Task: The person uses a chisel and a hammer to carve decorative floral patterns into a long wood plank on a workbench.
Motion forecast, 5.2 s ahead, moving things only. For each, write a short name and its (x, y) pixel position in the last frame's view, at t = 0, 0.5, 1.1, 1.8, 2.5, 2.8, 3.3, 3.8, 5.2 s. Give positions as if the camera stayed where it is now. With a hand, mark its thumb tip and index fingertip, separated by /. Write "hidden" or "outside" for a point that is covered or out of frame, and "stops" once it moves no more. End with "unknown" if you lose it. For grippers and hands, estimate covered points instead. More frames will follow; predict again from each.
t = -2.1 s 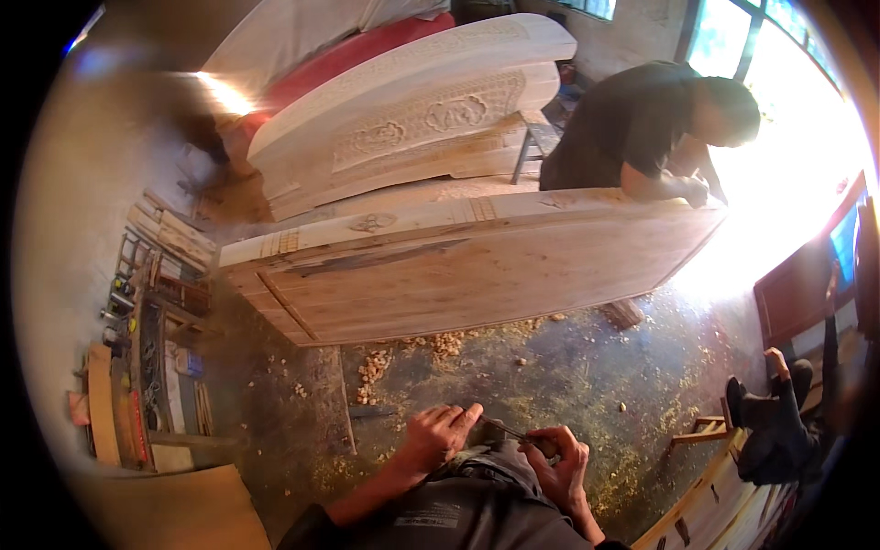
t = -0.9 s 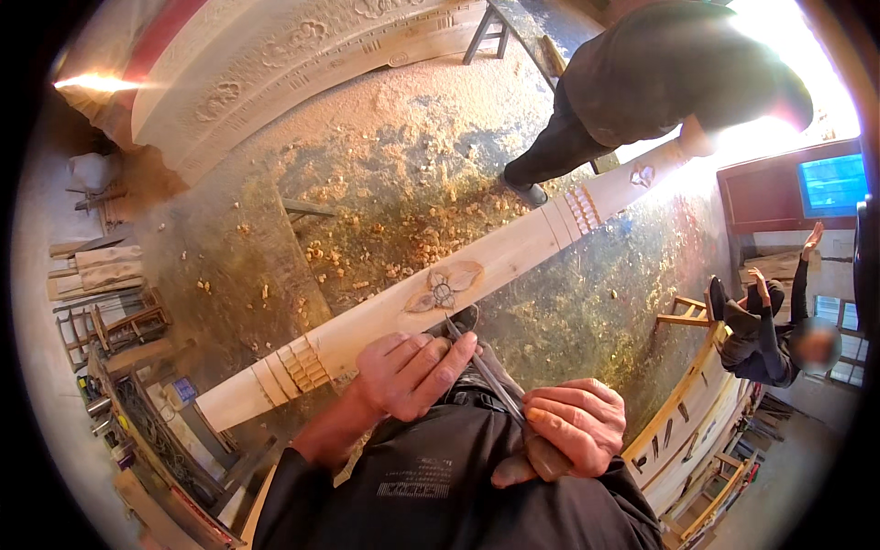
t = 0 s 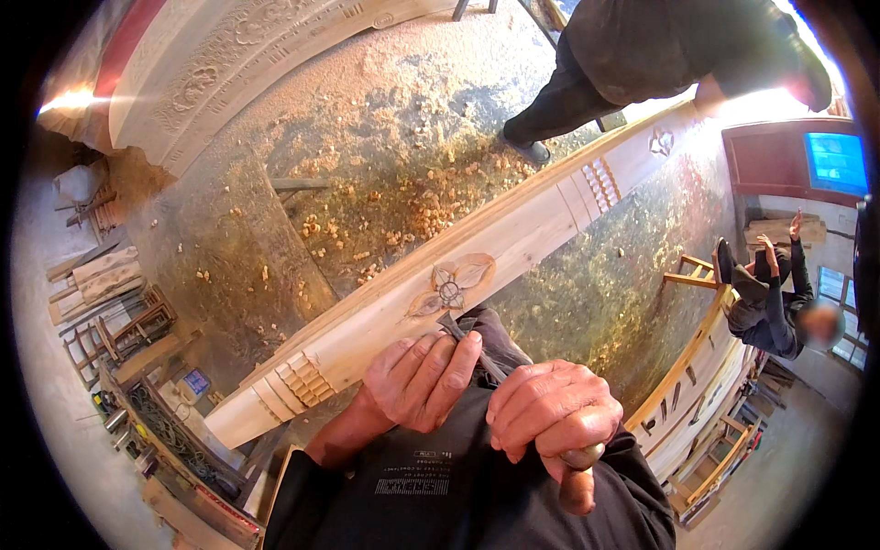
metal chisel with wooden handle: (506, 379) (503, 374) (497, 358) (537, 361) (517, 341) (517, 340) (512, 327) (493, 317) (535, 345)
left hand: (459, 361)/(470, 332) (463, 355)/(468, 329) (451, 346)/(458, 310) (475, 353)/(491, 324) (477, 341)/(484, 316) (478, 343)/(483, 317) (474, 338)/(480, 314) (468, 340)/(475, 315) (472, 353)/(492, 321)
right hand: (585, 510)/(541, 453) (610, 505)/(537, 447) (630, 486)/(528, 408) (733, 412)/(614, 413) (764, 378)/(589, 413) (761, 372)/(591, 411) (748, 283)/(592, 390) (675, 280)/(565, 379) (767, 365)/(610, 410)

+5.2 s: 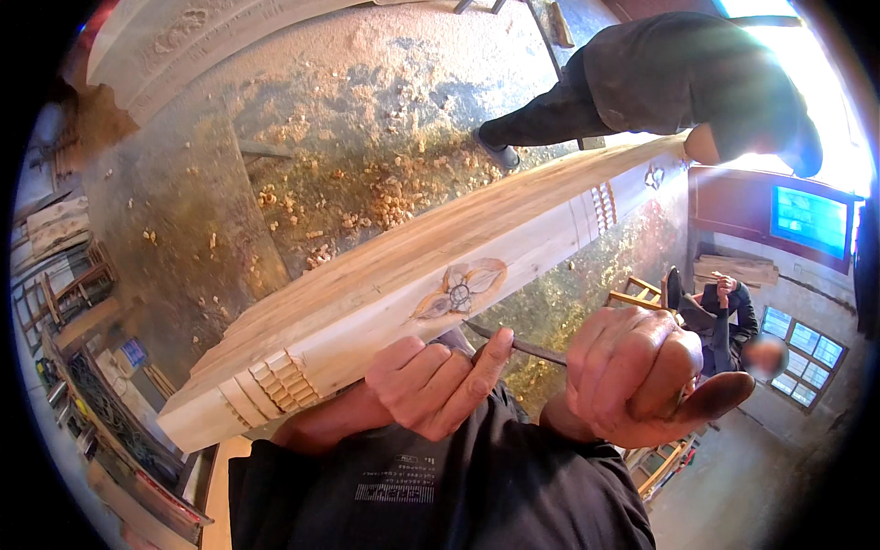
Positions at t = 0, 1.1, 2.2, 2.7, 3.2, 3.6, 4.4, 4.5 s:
metal chisel with wooden handle: (558, 359) (531, 330) (539, 401) (518, 409) (504, 400) stops
left hand: (472, 360)/(503, 330) (466, 346)/(485, 314) (471, 371)/(495, 355) (462, 374)/(477, 351) stops
right hand: (758, 386)/(636, 421) (753, 320)/(605, 380) (623, 501)/(602, 470) (610, 530)/(544, 494) (617, 529)/(529, 487) (627, 527)/(535, 493) (624, 525)/(528, 489) (624, 529)/(528, 492)

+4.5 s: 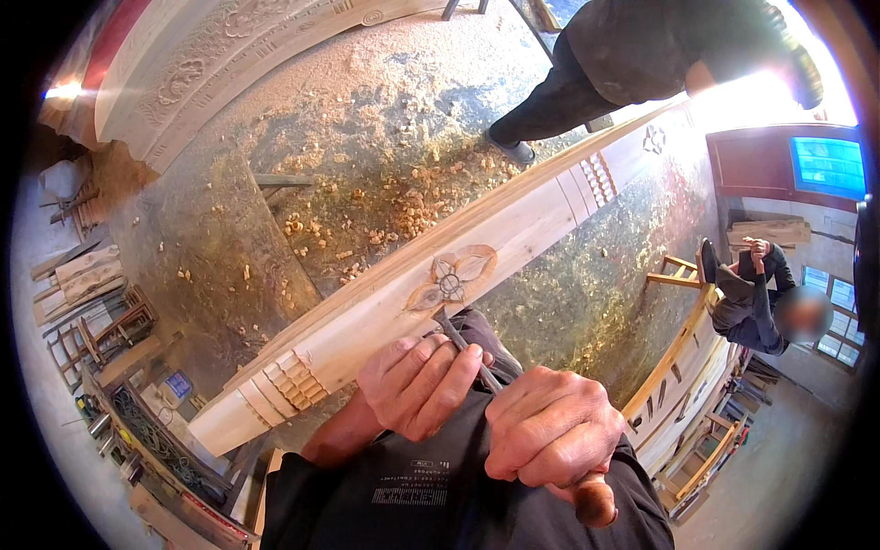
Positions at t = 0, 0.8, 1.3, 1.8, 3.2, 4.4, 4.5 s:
metal chisel with wooden handle: (496, 388) (420, 374) (369, 366) (356, 359) (355, 357) (510, 382) (519, 385)
left hand: (477, 354)/(469, 341) (420, 389)/(403, 342) (404, 331)/(366, 300) (390, 314)/(361, 291) (386, 315)/(362, 297) (465, 358)/(480, 333) (468, 355)/(480, 335)
right hand: (619, 526)/(522, 481) (307, 496)/(343, 461) (295, 462)/(318, 445) (342, 465)/(319, 443) (331, 462)/(300, 423) (562, 495)/(554, 443) (558, 436)/(556, 394)

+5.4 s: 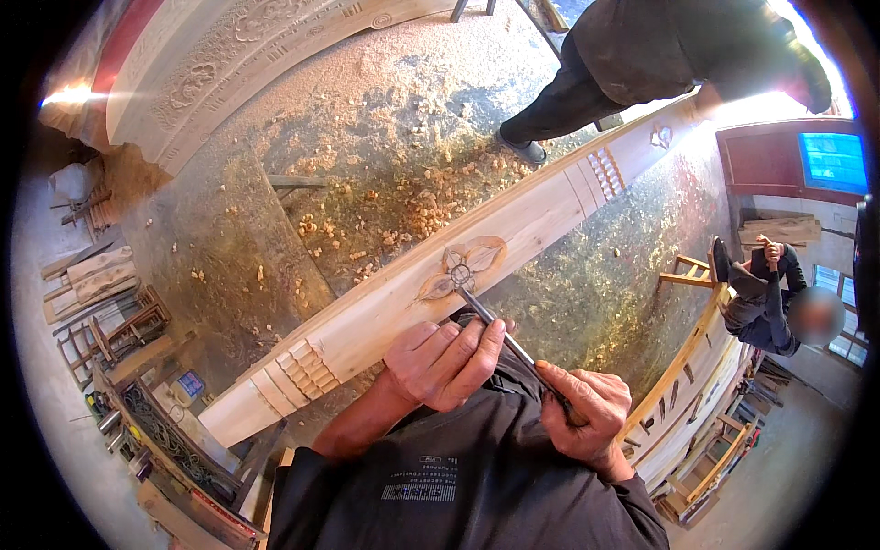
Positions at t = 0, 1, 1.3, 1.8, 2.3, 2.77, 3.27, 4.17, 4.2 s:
metal chisel with wooden handle: (523, 357) (522, 339) (509, 342) (516, 351) (511, 345) (509, 346) (509, 344) (529, 360) (530, 360)
left hand: (498, 332)/(496, 322) (500, 322)/(395, 237) (499, 325)/(393, 236) (490, 336)/(391, 243) (467, 323)/(396, 242) (477, 325)/(399, 245) (474, 325)/(400, 247) (459, 355)/(437, 325) (458, 354)/(440, 327)
right hand: (550, 390)/(541, 360) (559, 372)/(539, 340) (529, 369)/(518, 339) (542, 381)/(534, 354) (535, 377)/(525, 349) (534, 378)/(523, 350) (534, 373)/(523, 347) (551, 391)/(547, 365) (550, 391)/(544, 366)

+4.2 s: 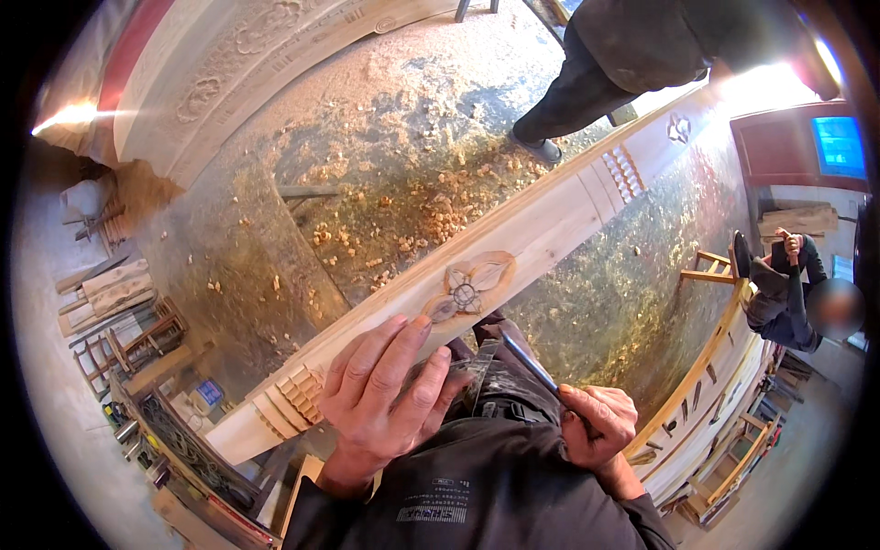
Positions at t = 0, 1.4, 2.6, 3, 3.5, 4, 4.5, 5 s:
metal chisel with wooden handle: (545, 378) (557, 357) (532, 408) (529, 415) (529, 411) (502, 433) (464, 427) (461, 410)
left hand: (466, 377)/(444, 351) (468, 348)/(492, 316) (479, 363)/(501, 343) (485, 366)/(502, 349) (476, 367)/(504, 345) (483, 375)/(492, 352) (488, 390)/(475, 359) (473, 375)/(462, 353)
right hand: (566, 410)/(559, 385) (600, 369)/(572, 360) (527, 474)/(547, 438) (525, 464)/(534, 442) (525, 460)/(536, 437) (490, 496)/(516, 459) (407, 522)/(414, 491) (407, 525)/(412, 486)

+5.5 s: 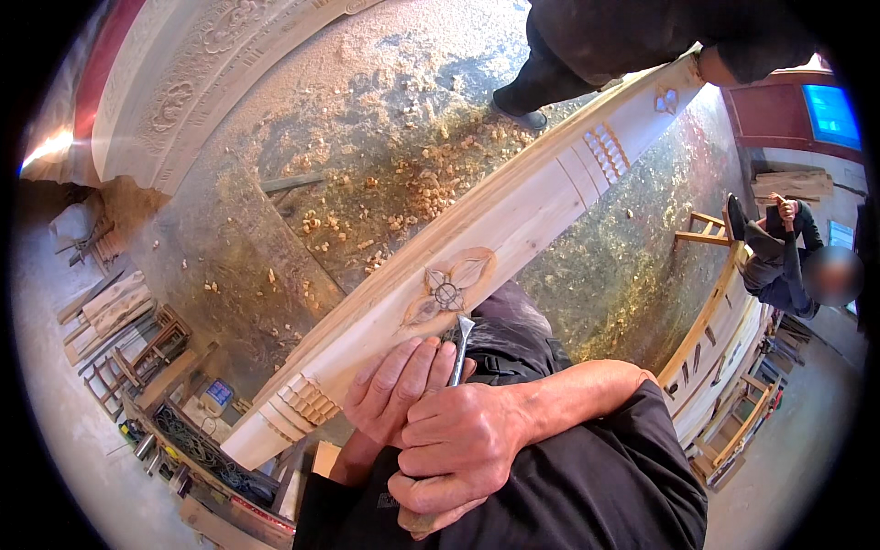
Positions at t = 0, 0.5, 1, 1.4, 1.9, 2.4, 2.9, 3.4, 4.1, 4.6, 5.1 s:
metal chisel with wooden handle: (445, 408) (445, 406) (451, 405) (445, 405) (448, 405) (443, 405) (442, 408) (442, 407) (566, 338) (565, 317) (563, 314)
left hand: (457, 363)/(445, 345) (458, 360)/(443, 343) (464, 361)/(449, 344) (458, 362)/(441, 347) (459, 362)/(444, 346) (455, 364)/(439, 348) (454, 363)/(438, 348) (454, 362)/(440, 345) (478, 351)/(499, 328) (470, 343)/(493, 315) (470, 338)/(491, 312)
right hand: (409, 512)/(409, 478) (406, 511)/(410, 476) (406, 504)/(410, 475) (404, 509)/(408, 477) (406, 505)/(410, 475) (406, 518)/(404, 480) (405, 515)/(406, 480) (405, 514)/(408, 482) (712, 317)/(644, 355) (710, 284)/(644, 328) (711, 283)/(640, 329)

